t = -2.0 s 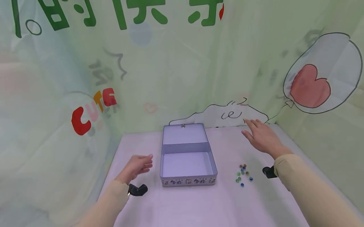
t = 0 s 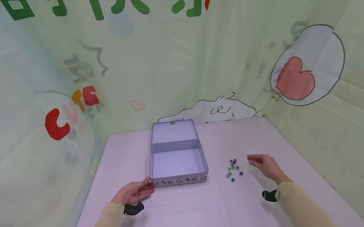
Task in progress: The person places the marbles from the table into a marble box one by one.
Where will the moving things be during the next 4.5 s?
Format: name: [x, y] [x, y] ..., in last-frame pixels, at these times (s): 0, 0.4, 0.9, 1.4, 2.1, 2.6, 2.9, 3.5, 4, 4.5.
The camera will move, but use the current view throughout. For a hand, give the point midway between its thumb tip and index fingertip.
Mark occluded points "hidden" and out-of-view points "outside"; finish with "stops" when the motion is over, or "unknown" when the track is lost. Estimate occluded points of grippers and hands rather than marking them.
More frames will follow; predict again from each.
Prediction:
blue glass marble: [241, 173] [241, 173] [241, 173] [237, 175] [239, 169] [202, 152] [197, 152] hidden hidden [159, 164]
right hand: [256, 160] [252, 171] [247, 174] [245, 177] [245, 165] [211, 149] [206, 148] [212, 147] [247, 160] [246, 166]

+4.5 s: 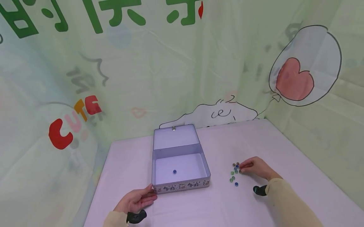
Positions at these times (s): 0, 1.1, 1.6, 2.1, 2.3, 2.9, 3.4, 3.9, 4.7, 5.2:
amber glass marble: [241, 171] [237, 162] [192, 157] [179, 170] stops
amber glass marble: [238, 163] [238, 163] [238, 163] [238, 163] [238, 163] [238, 163] [238, 163] [238, 163] [235, 156] [194, 150]
right hand: [248, 169] [244, 160] [204, 153] [200, 152] [203, 152] [242, 154] [244, 160] [244, 162] [242, 153] [205, 146]

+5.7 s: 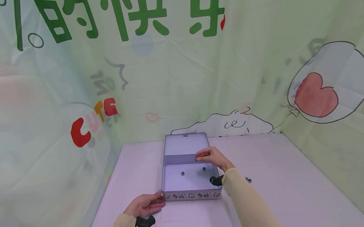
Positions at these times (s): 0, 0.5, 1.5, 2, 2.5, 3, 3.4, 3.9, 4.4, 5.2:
amber glass marble: [197, 160] [212, 180] stops
dark blue glass marble: [250, 180] [250, 180] [250, 180] [250, 180] [252, 180] [255, 172] [224, 163] [200, 186] stops
right hand: [205, 157] [209, 157] [255, 171] [258, 178] [259, 177] [261, 168] [230, 157] [212, 159] [216, 158] [255, 170]

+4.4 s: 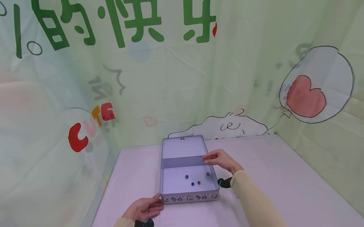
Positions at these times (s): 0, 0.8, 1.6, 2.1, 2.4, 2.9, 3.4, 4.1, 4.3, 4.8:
amber glass marble: [243, 179] [243, 179] [243, 178] [248, 174] [253, 172] [220, 162] [201, 165] [193, 189] stops
right hand: [212, 160] [251, 170] [250, 177] [255, 172] [260, 169] [227, 159] [208, 162] [213, 162] [220, 161] [250, 172]

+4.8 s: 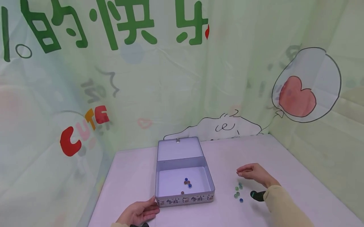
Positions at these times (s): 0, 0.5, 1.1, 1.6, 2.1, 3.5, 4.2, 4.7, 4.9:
teal glass marble: [240, 184] [240, 184] [239, 182] [245, 176] [219, 167] [185, 187] stops
right hand: [245, 172] [245, 179] [246, 179] [251, 172] [225, 164] [216, 164] [249, 173] [249, 183] [248, 184]

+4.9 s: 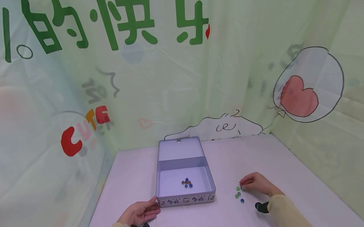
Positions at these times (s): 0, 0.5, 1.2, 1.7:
green glass marble: [242, 188] [242, 189] [249, 182] [212, 167]
right hand: [249, 185] [249, 185] [255, 178] [221, 164]

